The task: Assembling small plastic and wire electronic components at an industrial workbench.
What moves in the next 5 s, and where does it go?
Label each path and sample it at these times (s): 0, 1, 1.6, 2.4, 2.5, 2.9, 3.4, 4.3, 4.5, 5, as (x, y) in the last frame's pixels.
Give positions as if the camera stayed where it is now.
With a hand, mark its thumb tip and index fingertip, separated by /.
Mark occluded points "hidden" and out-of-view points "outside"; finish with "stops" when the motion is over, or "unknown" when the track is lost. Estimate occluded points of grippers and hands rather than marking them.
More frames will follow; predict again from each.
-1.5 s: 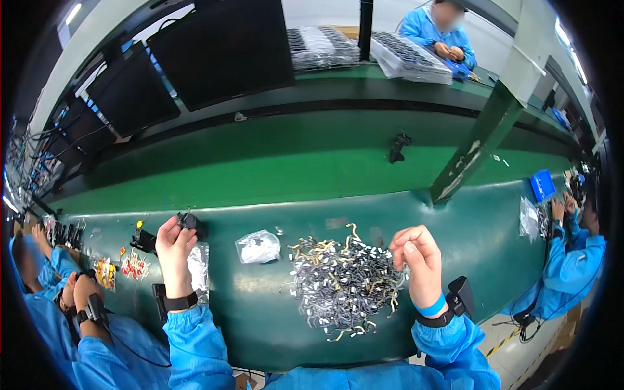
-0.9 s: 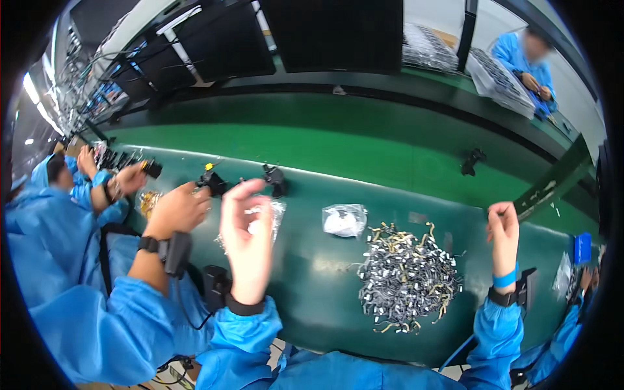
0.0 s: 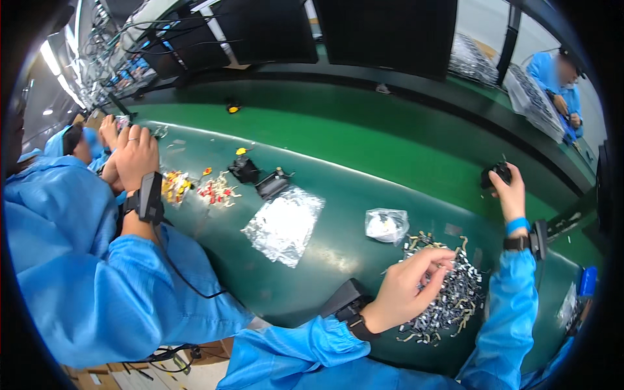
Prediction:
black plastic housing with wires: (496, 176) (457, 272) (429, 245) (436, 265) (441, 263) (435, 265) (431, 247) (430, 252) (431, 253) (430, 257)
left hand: (442, 269)/(451, 251) (446, 273)/(454, 269) (432, 276)/(433, 257) (432, 294)/(424, 284) (435, 296)/(429, 279) (423, 270)/(427, 254) (421, 262)/(420, 238) (424, 271)/(421, 258) (425, 272)/(422, 260) (419, 273)/(423, 258)
right hand: (493, 173)/(499, 164) (470, 309)/(460, 244) (470, 255)/(471, 224) (436, 287)/(447, 238) (441, 288)/(448, 239) (443, 282)/(443, 239) (435, 273)/(444, 269) (438, 269)/(450, 268) stops

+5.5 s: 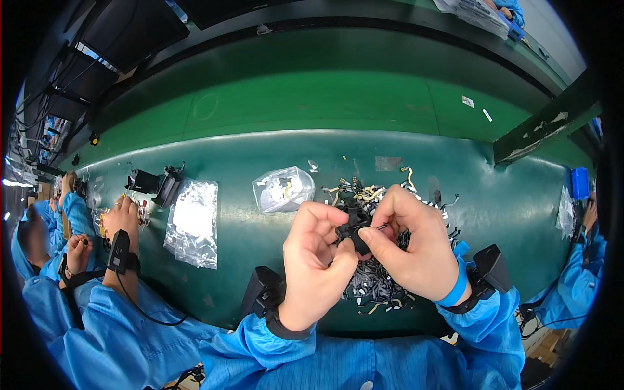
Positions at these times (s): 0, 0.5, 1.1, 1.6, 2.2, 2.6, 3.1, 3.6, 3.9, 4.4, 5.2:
black plastic housing with wires: (357, 224) (357, 217) (357, 212) (356, 214) (359, 216) (357, 215) (347, 207) (347, 202) (345, 199) (340, 198) (347, 200)
small yellowish adhesive backing strip: hidden hidden hidden hidden hidden hidden hidden (364, 224) (362, 235) (358, 236) (368, 230)
left hand: (350, 243)/(344, 215) (351, 238)/(343, 215) (351, 239)/(342, 216) (350, 238)/(342, 213) (356, 235)/(347, 211) (354, 235)/(342, 221) (366, 258)/(354, 241) (366, 251)/(356, 241) (365, 254)/(358, 241) (366, 252)/(357, 237) (363, 243)/(363, 235)
right hand: (366, 233)/(383, 227) (372, 228)/(384, 223) (369, 231)/(383, 222) (365, 229)/(378, 222) (367, 229)/(385, 220) (374, 232)/(382, 223) (380, 240)/(364, 232) (369, 239)/(375, 222) (371, 238)/(373, 225) (370, 241)/(366, 226) (380, 231)/(384, 221)

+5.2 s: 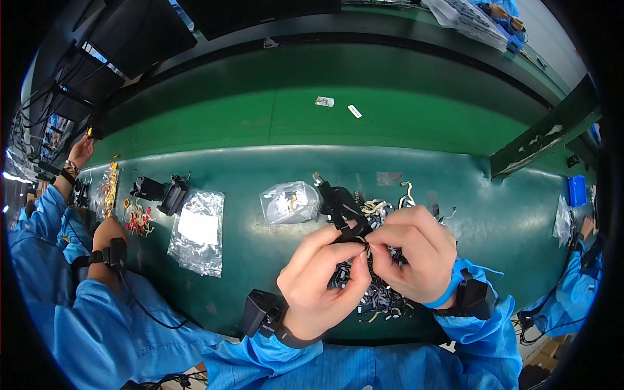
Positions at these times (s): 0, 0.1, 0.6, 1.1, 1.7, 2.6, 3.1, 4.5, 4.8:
black plastic housing with wires: (345, 214) (350, 213) (361, 223) (367, 236) (355, 228) (224, 210) (296, 217) (307, 223) (316, 220)
small yellowish adhesive backing strip: (364, 241) (370, 237) (374, 231) (378, 226) (375, 218) hidden hidden hidden hidden
left hand: (359, 253)/(359, 246) (361, 255)/(360, 247) (358, 257)/(357, 253) (344, 249)/(343, 251) (352, 248)/(327, 226) (239, 238)/(196, 231) (295, 240)/(259, 222) (304, 243)/(270, 219) (314, 241)/(289, 221)
right hand: (375, 242)/(378, 233) (380, 236)/(383, 228) (386, 232)/(387, 224) (388, 224)/(389, 218) (389, 210)/(387, 211) (301, 189)/(295, 178) (324, 244)/(300, 191) (330, 245)/(306, 208) (338, 243)/(332, 215)

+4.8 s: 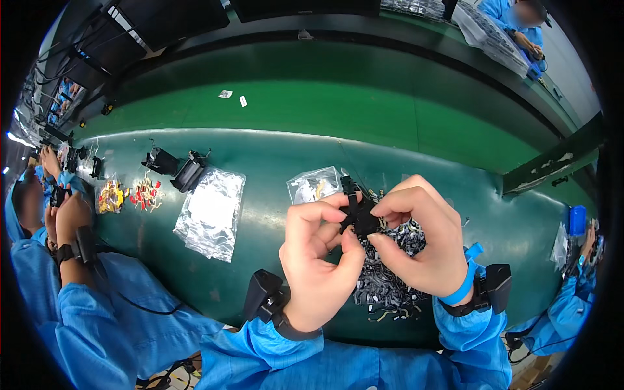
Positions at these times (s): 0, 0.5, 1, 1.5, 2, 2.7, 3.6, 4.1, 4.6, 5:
left hand: (351, 234)/(333, 211) (363, 235)/(352, 212) (360, 238)/(350, 216) (362, 237)/(349, 218) (357, 233)/(344, 218) (363, 235)/(347, 214) (365, 235)/(355, 207) (373, 240)/(369, 201) (372, 240)/(366, 200) (371, 243)/(363, 201)
right hand: (378, 237)/(382, 208) (381, 223)/(385, 213) (381, 220)/(386, 214) (378, 221)/(388, 215) (376, 224)/(387, 216) (373, 223)/(386, 216) (385, 220)/(384, 213) stops

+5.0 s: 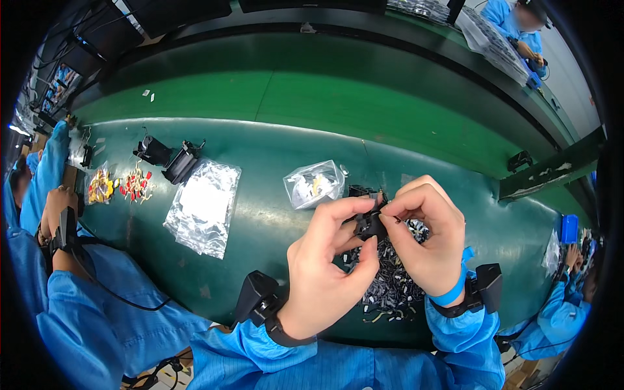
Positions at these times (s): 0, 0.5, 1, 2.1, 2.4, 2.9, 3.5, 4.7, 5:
left hand: (370, 244)/(364, 200) (371, 243)/(361, 204) (368, 237)/(363, 199) (374, 240)/(376, 200) (373, 241)/(373, 198) (368, 239)/(368, 203) (357, 231)/(351, 194) (356, 233)/(344, 195) (357, 234)/(345, 196)
right hand: (388, 216)/(391, 209) (394, 217)/(393, 210) (390, 228)/(385, 217) (385, 234)/(392, 224) (387, 229)/(392, 221) (379, 234)/(382, 221) (372, 228)/(380, 220) (378, 221)/(394, 211) (381, 215)/(396, 201)

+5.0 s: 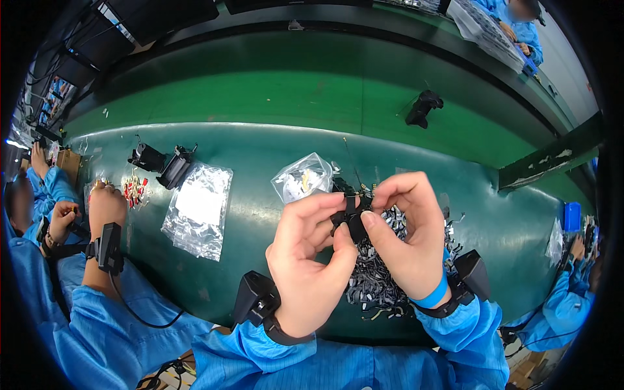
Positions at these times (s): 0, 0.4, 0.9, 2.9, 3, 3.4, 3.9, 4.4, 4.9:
left hand: (348, 231)/(334, 193) (348, 228)/(333, 194) (351, 231)/(337, 194) (351, 236)/(323, 197) (351, 236)/(322, 198) (356, 243)/(336, 203) (352, 235)/(325, 198) (349, 233)/(323, 196) (348, 238)/(322, 200)
right hand: (371, 211)/(386, 196) (367, 216)/(381, 210) (362, 220)/(378, 211) (380, 201)/(389, 196) (379, 202)/(389, 196) (370, 211)/(380, 195) (383, 197)/(381, 194) (378, 211)/(380, 195) (369, 218)/(384, 195)

